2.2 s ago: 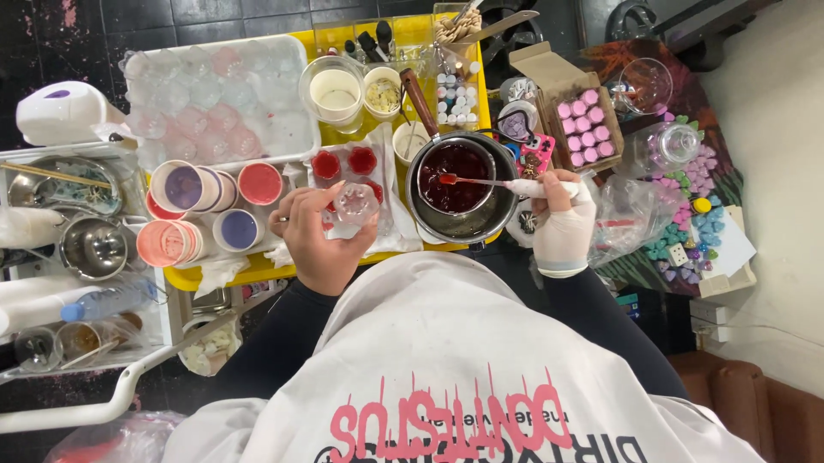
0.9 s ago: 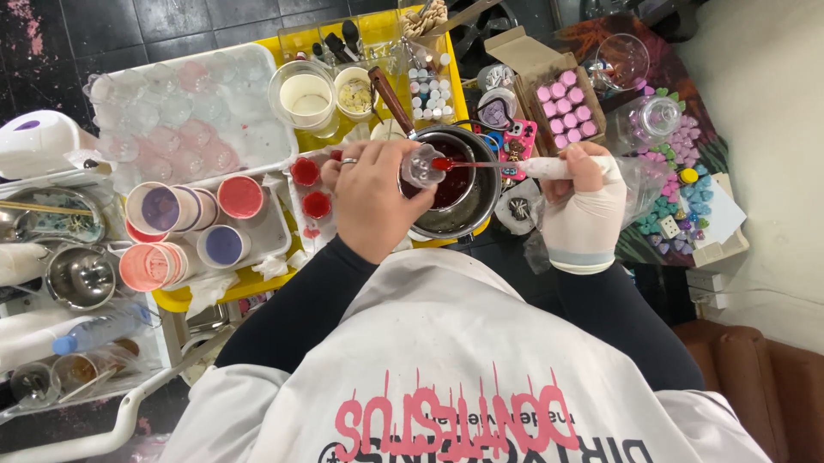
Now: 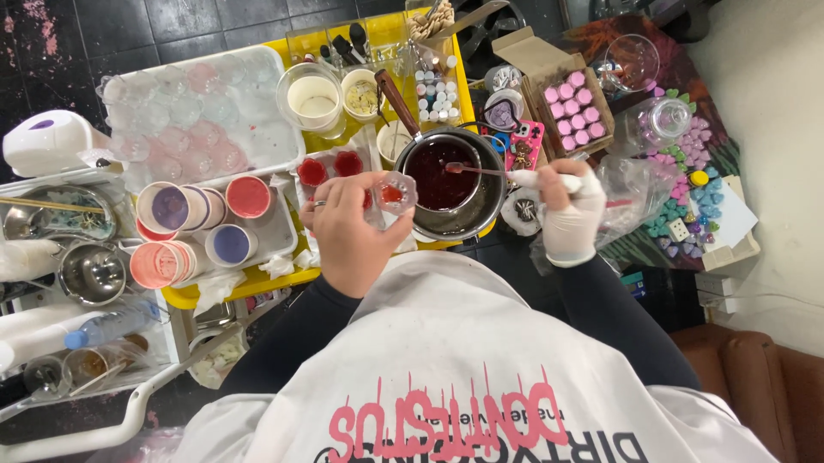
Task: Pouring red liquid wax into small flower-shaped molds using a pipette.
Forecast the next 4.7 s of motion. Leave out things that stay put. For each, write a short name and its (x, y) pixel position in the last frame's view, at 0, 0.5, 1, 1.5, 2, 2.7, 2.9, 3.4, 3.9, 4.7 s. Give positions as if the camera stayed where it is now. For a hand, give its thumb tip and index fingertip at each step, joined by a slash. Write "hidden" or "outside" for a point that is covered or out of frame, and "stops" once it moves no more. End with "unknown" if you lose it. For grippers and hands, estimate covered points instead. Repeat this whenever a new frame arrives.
clear flower-shaped mold: (395, 193) (384, 202) (435, 182) (414, 186) (384, 197) (448, 193) (457, 197) (432, 192) (400, 196) (452, 183)
long metal spoon with white handle: (512, 175) (497, 173) (510, 189) (529, 176) (479, 175) (513, 204) (510, 226) (535, 177) (500, 173) (505, 208)
left hand: (408, 212)/(385, 179) (398, 223)/(374, 189) (443, 202)/(426, 173) (426, 207)/(404, 175) (399, 215)/(371, 184) (458, 215)/(439, 183) (463, 219)/(448, 185) (442, 212)/(422, 182) (413, 212)/(390, 185) (461, 205)/(442, 172)
right hand: (547, 172)/(548, 173) (538, 160)/(537, 160) (558, 183)/(557, 180) (576, 174)/(576, 175) (517, 162)/(515, 160) (560, 204)/(563, 204) (527, 237)/(535, 242) (572, 175)/(571, 175) (538, 164)/(537, 162) (524, 216)/(533, 222)

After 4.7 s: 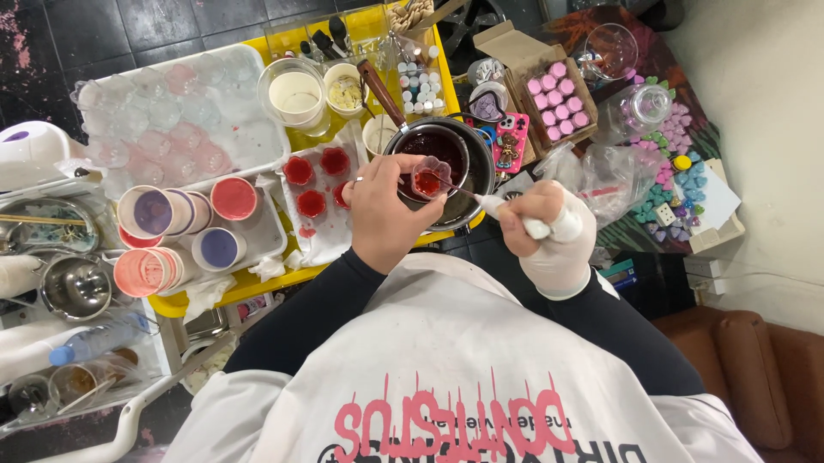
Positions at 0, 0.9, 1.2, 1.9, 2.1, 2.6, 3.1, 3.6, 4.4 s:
clear flower-shaped mold: (431, 177) (372, 188) (404, 189) (413, 179) (379, 178) (335, 195) (338, 199) stops
long metal spoon with white handle: (484, 201) (473, 168) (508, 161) (492, 191) (491, 172) (425, 179) (416, 184) (428, 187) (446, 180)
left hand: (441, 199)/(420, 167) (389, 205)/(358, 179) (417, 206)/(396, 179) (427, 200)/(402, 169) (396, 196)/(366, 169) (355, 209)/(318, 184) (359, 214)/(322, 189) stops
right hand: (504, 208)/(512, 213) (514, 155)/(516, 155) (560, 148)/(557, 147) (531, 202)/(541, 206) (527, 171)/(529, 175) (426, 197)/(425, 185) (417, 204)/(420, 192) (436, 203)/(440, 195) (452, 189)/(456, 184)

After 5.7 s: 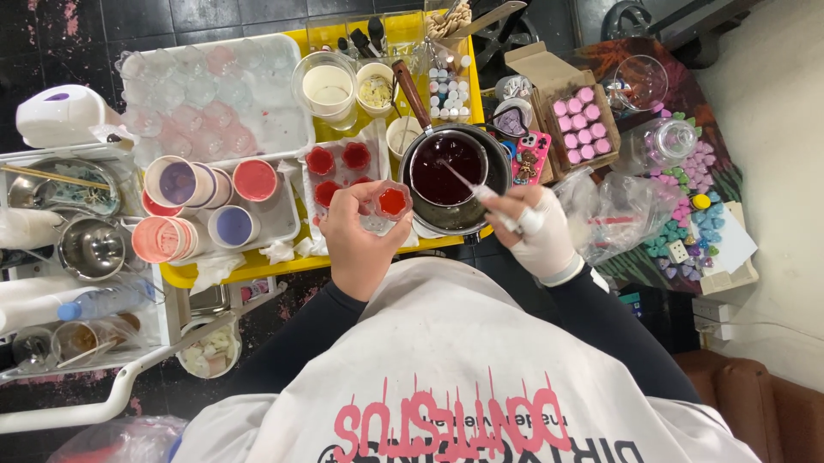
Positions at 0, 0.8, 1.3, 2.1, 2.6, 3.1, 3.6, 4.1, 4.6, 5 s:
clear flower-shaped mold: (393, 201) (397, 200) (409, 199) (454, 183) (454, 178) (455, 181) (461, 182) (496, 183) (492, 184) (477, 193)
long metal spoon with white handle: (479, 190) (520, 210) (506, 209) (555, 203) (537, 199) (546, 197) (563, 197) (568, 208) (565, 224) (546, 199)
left hand: (407, 217)/(380, 189) (411, 218)/(382, 187) (422, 216)/(396, 186) (463, 203)/(446, 170) (461, 201)/(447, 164) (464, 203)/(451, 168) (469, 207)/(457, 169) (499, 204)/(489, 171) (496, 206)/(485, 171) (485, 217)/(472, 181)
right hand: (490, 220)/(487, 202) (553, 217)/(552, 210) (527, 215)/(530, 215) (569, 216)/(577, 216) (579, 203)/(572, 202) (571, 202)/(567, 202) (609, 207)/(606, 206) (626, 216)/(622, 217) (601, 245)/(605, 248) (571, 203)/(569, 201)

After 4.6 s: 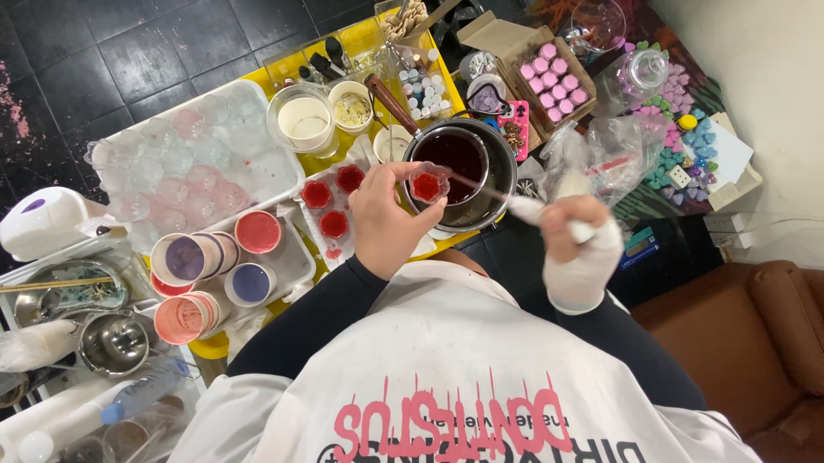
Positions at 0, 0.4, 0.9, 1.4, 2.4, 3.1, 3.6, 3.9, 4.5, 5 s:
clear flower-shaped mold: (429, 183) (414, 197) (414, 198) (440, 193) (415, 194) (444, 182) (425, 188) (420, 197) (447, 188) (437, 192)
long metal spoon with white handle: (512, 202) (495, 178) (514, 175) (492, 222) (502, 168) (503, 213) (502, 172) (501, 172) (514, 206) (536, 179)
left hand: (440, 203)/(417, 172) (431, 218)/(406, 187) (430, 218)/(405, 186) (452, 215)/(429, 181) (430, 214)/(408, 184) (455, 204)/(434, 172) (441, 206)/(415, 175) (435, 217)/(409, 185) (458, 210)/(437, 177) (450, 213)/(428, 179)
right hand: (553, 213)/(558, 216) (519, 176)/(518, 174) (561, 170)/(557, 170) (520, 236)/(528, 239) (545, 162)/(545, 162) (532, 231)/(539, 235) (530, 170)/(530, 169) (544, 166)/(544, 165) (557, 209)/(559, 212) (578, 186)/(579, 192)

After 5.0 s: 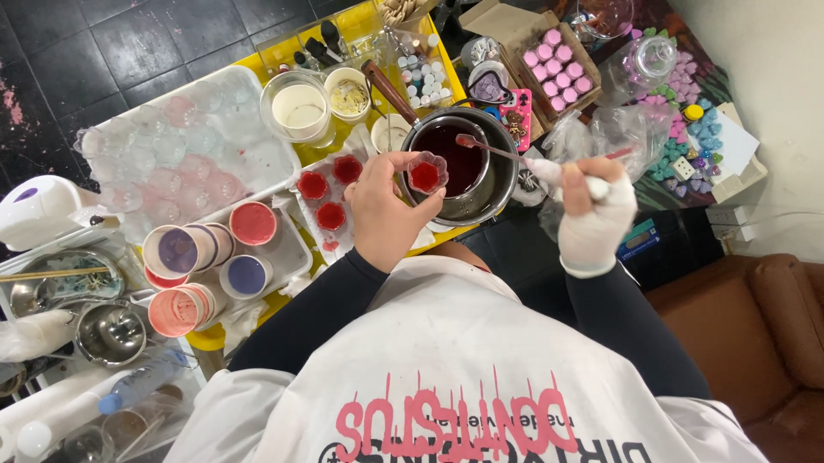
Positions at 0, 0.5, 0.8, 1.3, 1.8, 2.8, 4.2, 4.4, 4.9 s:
clear flower-shaped mold: (426, 174) (410, 182) (424, 178) (438, 173) (407, 181) (435, 177) (440, 176) (444, 179) (430, 182)
long metal spoon with white handle: (528, 161) (496, 153) (518, 156) (497, 203) (488, 165) (495, 205) (515, 183) (504, 209) (514, 159)
left hand: (440, 195)/(417, 160) (427, 204)/(399, 169) (439, 200)/(415, 165) (450, 197)/(428, 161) (425, 202)/(399, 169) (447, 199)/(425, 168) (452, 199)/(428, 167) (455, 201)/(433, 168) (445, 203)/(421, 172)
right hand: (570, 168)/(571, 174) (541, 145)/(539, 144) (573, 151)/(573, 150) (523, 219)/(534, 226) (515, 163)/(515, 162) (524, 220)/(536, 227) (569, 180)/(568, 182) (531, 220)/(542, 229) (546, 160)/(548, 161)

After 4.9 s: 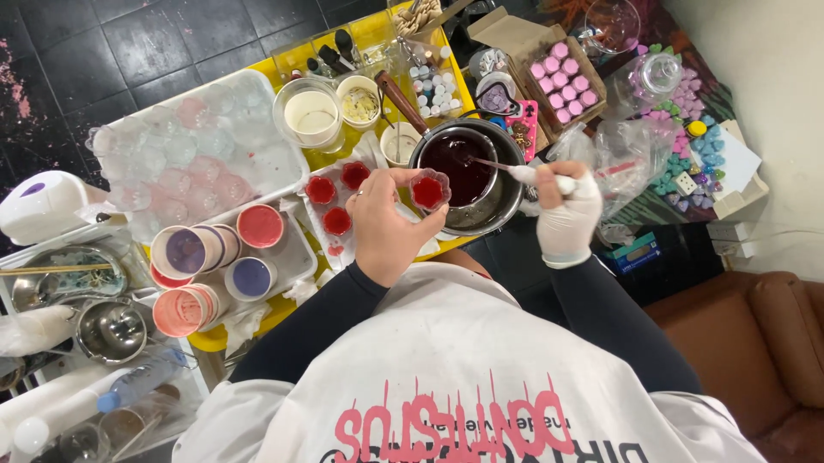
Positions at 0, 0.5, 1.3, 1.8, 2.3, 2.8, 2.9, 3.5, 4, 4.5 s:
clear flower-shaped mold: (429, 190) (426, 193) (440, 191) (417, 200) (431, 197) (451, 191) (448, 190) (414, 199) (439, 198) (446, 199)
long metal spoon with white handle: (512, 170) (512, 166) (511, 223) (495, 176) (525, 175) (512, 231) (515, 230) (498, 175) (526, 184) (507, 236)
left hand: (443, 211)/(420, 180) (440, 215)/(417, 184) (452, 212)/(427, 179) (433, 223)/(408, 192) (442, 218)/(420, 189) (461, 214)/(440, 179) (458, 213)/(436, 180) (431, 221)/(404, 190) (452, 219)/(428, 191) (458, 221)/(435, 190)
right hand: (544, 172)/(546, 172) (558, 162)/(558, 163) (543, 237)/(553, 251) (524, 172)/(526, 171) (580, 174)/(580, 176) (535, 250)/(551, 260) (544, 250)/(555, 259) (531, 168)/(531, 171) (584, 180)/(584, 181) (536, 252)/(549, 262)

